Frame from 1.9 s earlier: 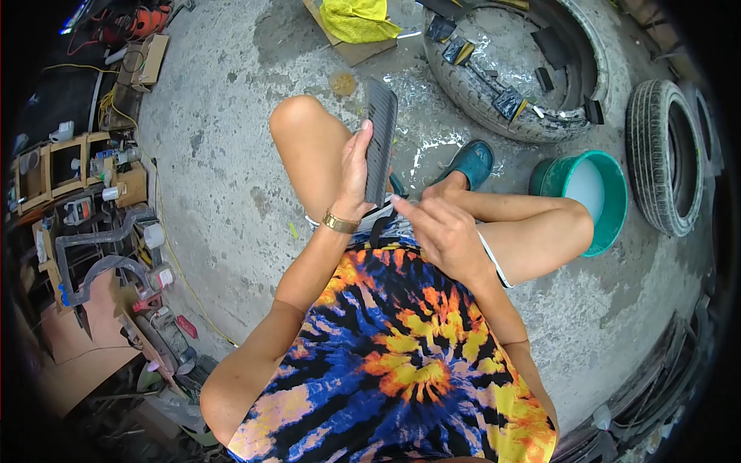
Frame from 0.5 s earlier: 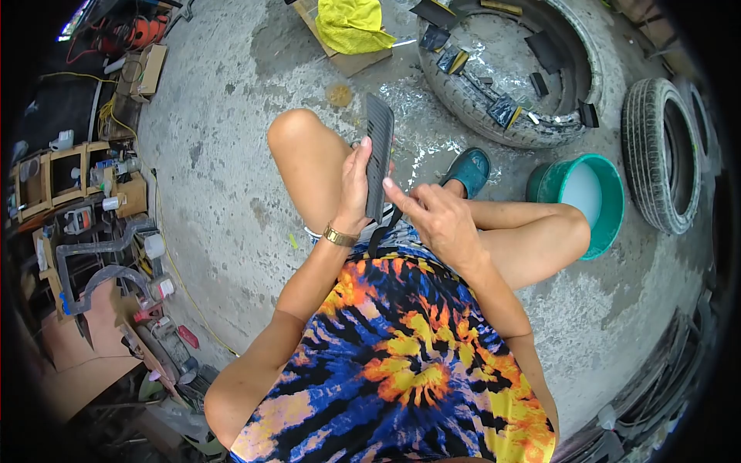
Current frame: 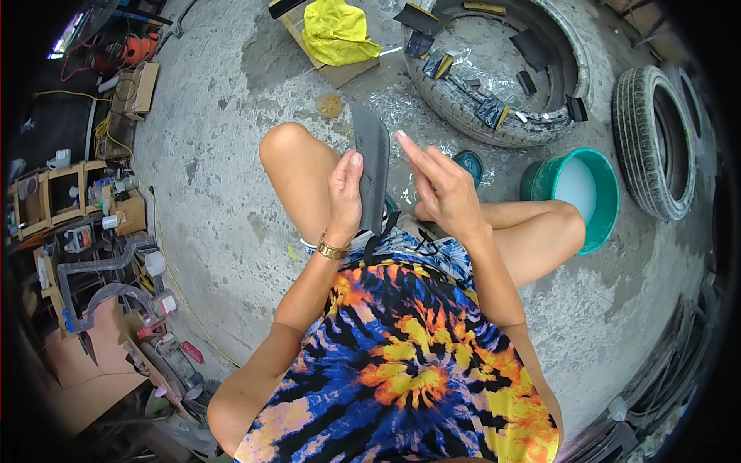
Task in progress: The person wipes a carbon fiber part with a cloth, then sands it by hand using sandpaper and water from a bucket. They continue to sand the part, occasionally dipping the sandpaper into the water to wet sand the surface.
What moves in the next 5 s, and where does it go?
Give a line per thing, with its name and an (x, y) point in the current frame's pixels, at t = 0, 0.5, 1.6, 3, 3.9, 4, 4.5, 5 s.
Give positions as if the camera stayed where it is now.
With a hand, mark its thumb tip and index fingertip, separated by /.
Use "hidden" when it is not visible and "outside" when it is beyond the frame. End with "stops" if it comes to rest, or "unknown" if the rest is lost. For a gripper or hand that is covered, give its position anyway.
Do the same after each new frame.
dark gray carbon fiber part: (373, 166) (359, 166) (260, 117) (352, 124) (364, 203) (365, 204) (367, 206) (364, 217)
left hand: (351, 153)/(367, 155) (345, 152)/(377, 155) (231, 110)/(250, 102) (354, 111)/(356, 119) (369, 189)/(387, 196) (369, 189)/(387, 195) (374, 189)/(384, 212) (377, 199)/(398, 226)
right hand: (420, 175)/(403, 133) (397, 234)/(369, 203) (444, 169)/(430, 156) (445, 175)/(439, 166) (417, 194)/(415, 161) (414, 195)/(413, 161) (412, 195)/(416, 169) (414, 194)/(427, 190)

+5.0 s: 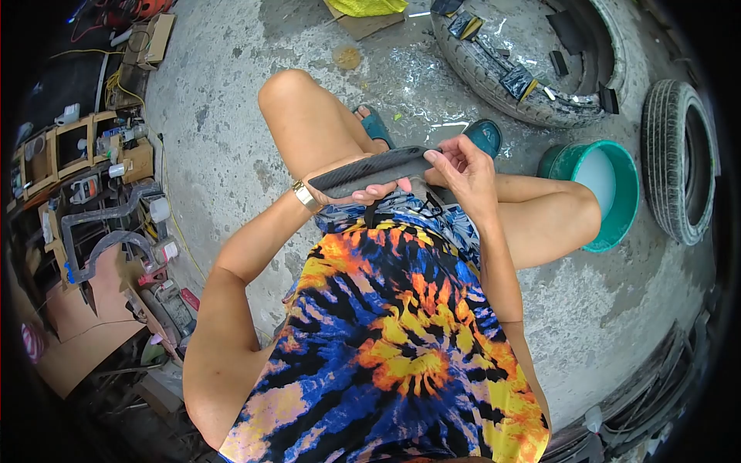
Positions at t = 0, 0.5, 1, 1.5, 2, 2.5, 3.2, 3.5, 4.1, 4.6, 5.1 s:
dark gray carbon fiber part: (370, 172) (370, 172) (363, 120) (262, 165) (309, 167) (351, 134) (400, 197) (421, 192) (427, 152) (416, 116) (412, 115)
left hand: (387, 155)/(407, 186) (392, 143)/(408, 195) (344, 124)/(357, 108) (265, 171)/(258, 167) (298, 162)/(303, 164) (329, 123)/(351, 119) (406, 177)/(412, 181) (430, 166)/(435, 186) (429, 125)/(439, 135) (407, 89)/(419, 96) (400, 83)/(422, 96)
right hand: (428, 155)/(442, 153) (428, 155)/(436, 154) (412, 151)/(409, 152) (439, 126)/(431, 127) (465, 130)/(457, 130) (426, 222)/(429, 206) (446, 242)/(453, 243) (468, 207)/(474, 166) (472, 162)/(476, 111) (450, 173)/(442, 125) (460, 146)/(421, 104)

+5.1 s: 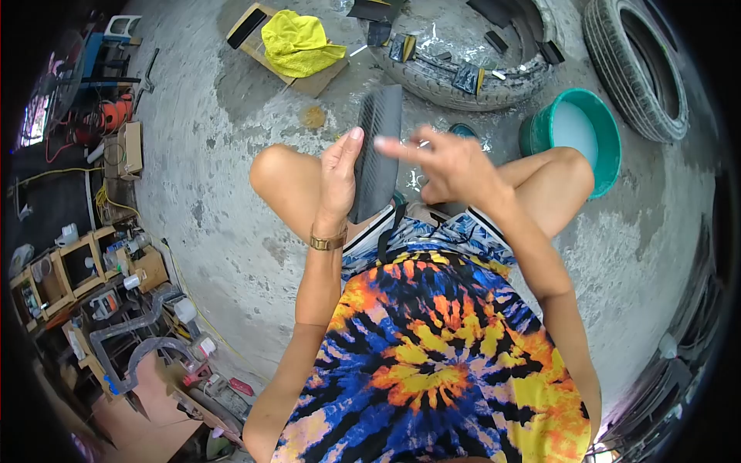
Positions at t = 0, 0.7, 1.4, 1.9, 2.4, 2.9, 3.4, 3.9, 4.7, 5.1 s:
dark gray carbon fiber part: (379, 155) (346, 135) (317, 119) (359, 142) (375, 154) (355, 142) (379, 170) (370, 147) (325, 54) (341, 56)
left hand: (357, 131)/(381, 134) (321, 120)/(339, 121) (284, 116)/(300, 108) (333, 135)/(351, 127) (344, 145)/(364, 141) (325, 132)/(347, 134) (352, 158)/(370, 153) (343, 129)/(368, 127) (299, 45)/(325, 37) (317, 57)/(333, 51)
right hand: (432, 165)/(382, 143) (416, 196)/(432, 201) (386, 213)/(397, 159) (354, 132)/(387, 54) (364, 72)/(377, 31) (395, 240)/(390, 175) (429, 94)/(427, 69) (449, 147)/(439, 141) (437, 64)/(437, 61) (395, 26)/(409, 23)

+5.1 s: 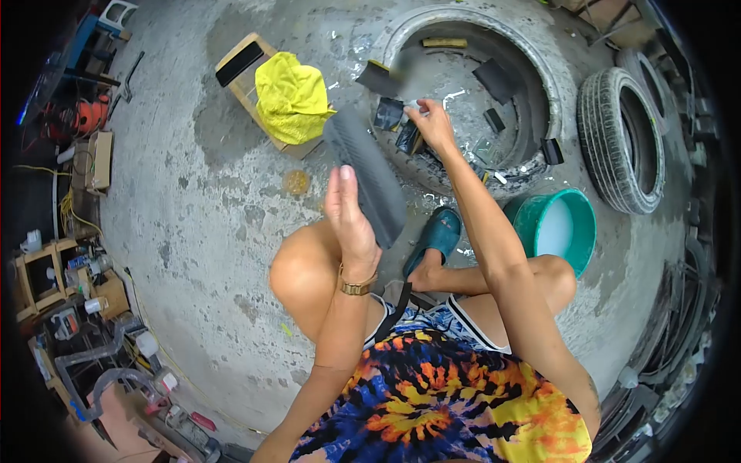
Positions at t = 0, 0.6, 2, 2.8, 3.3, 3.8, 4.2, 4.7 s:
dark gray carbon fiber part: (368, 174) (355, 183) (388, 195) (533, 269) (505, 266) (511, 262) (510, 262) (529, 286)
black sandpaper sheet with yellow backing: (388, 113) (388, 113) (575, 233) (584, 248) (595, 240) (586, 184) (594, 242) (570, 244)
left hand: (343, 172)/(357, 160) (329, 180)/(347, 182) (368, 180)/(375, 176) (547, 242)/(545, 229) (527, 242)/(520, 231) (529, 237)/(529, 231) (533, 235)/(527, 224) (544, 264)/(554, 239)
right hand: (407, 109)/(420, 104) (408, 123)/(431, 110) (567, 220)/(568, 224) (585, 212)/(589, 193) (595, 200)/(594, 180) (572, 171)/(569, 170) (599, 192)/(584, 183) (574, 197)/(559, 196)

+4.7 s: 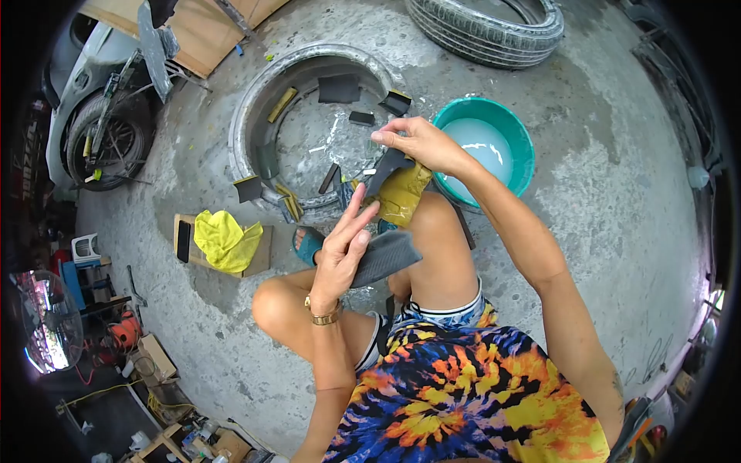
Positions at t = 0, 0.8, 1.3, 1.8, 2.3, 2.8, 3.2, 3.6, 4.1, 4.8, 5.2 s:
dark gray carbon fiber part: (375, 259) (382, 249) (325, 234) (315, 224) (315, 245) (319, 254) (349, 254) (350, 254) (349, 250) (350, 251) (333, 249)
black sandpaper sheet with yellow backing: (398, 184) (404, 172) (443, 169) (469, 168) (483, 150) (397, 183) (373, 211) (381, 225) (381, 229) (368, 229) (381, 230)
left hand: (369, 232)/(372, 199) (365, 228)/(371, 214) (319, 233)/(323, 221) (317, 230)/(308, 214) (310, 244)/(312, 230) (315, 253)/(316, 234) (349, 256)/(352, 241) (351, 254)/(355, 241) (350, 251)/(354, 240) (350, 252)/(353, 237) (327, 243)/(333, 235)
right hand: (376, 141)/(384, 146) (405, 150)/(405, 127) (473, 167)/(471, 160) (473, 168)/(471, 163) (480, 140)/(482, 137) (394, 175)/(394, 166) (382, 202)/(383, 195) (374, 200)/(381, 204) (386, 221)/(386, 214) (361, 214)/(360, 205) (373, 225)/(371, 224)

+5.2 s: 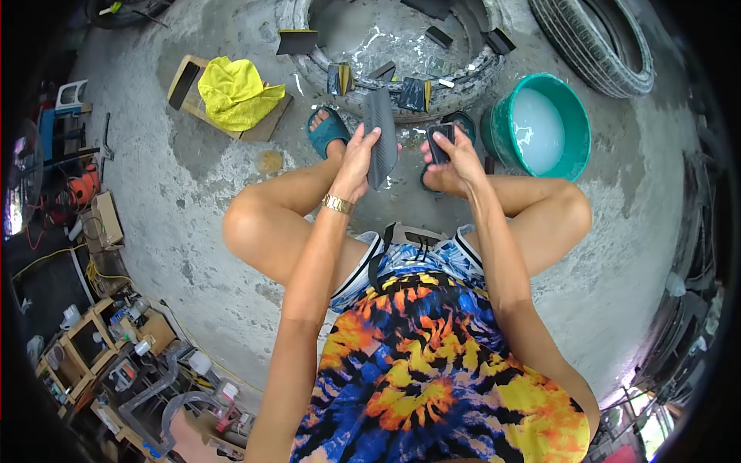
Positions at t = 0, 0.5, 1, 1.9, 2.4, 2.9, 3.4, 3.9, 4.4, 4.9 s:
black sandpaper sheet with yellow backing: (440, 142) (406, 123) (392, 119) (392, 115) (383, 119) (381, 137) (382, 149) (386, 154) (391, 119) (383, 105)
left hand: (380, 128)/(385, 123) (361, 117)/(366, 112) (361, 120)/(369, 116) (362, 120)/(372, 116) (363, 119)/(373, 116) (361, 120)/(372, 118) (361, 116)/(371, 115) (360, 118)/(371, 116) stops
right hand: (435, 133)/(432, 131) (396, 122)/(398, 123) (382, 122)/(389, 116) (382, 121)/(387, 115) (376, 121)/(380, 114) (377, 139)/(378, 131) (374, 144)/(377, 135) (378, 150)/(381, 145) (382, 123)/(388, 120) (376, 109)/(383, 103)

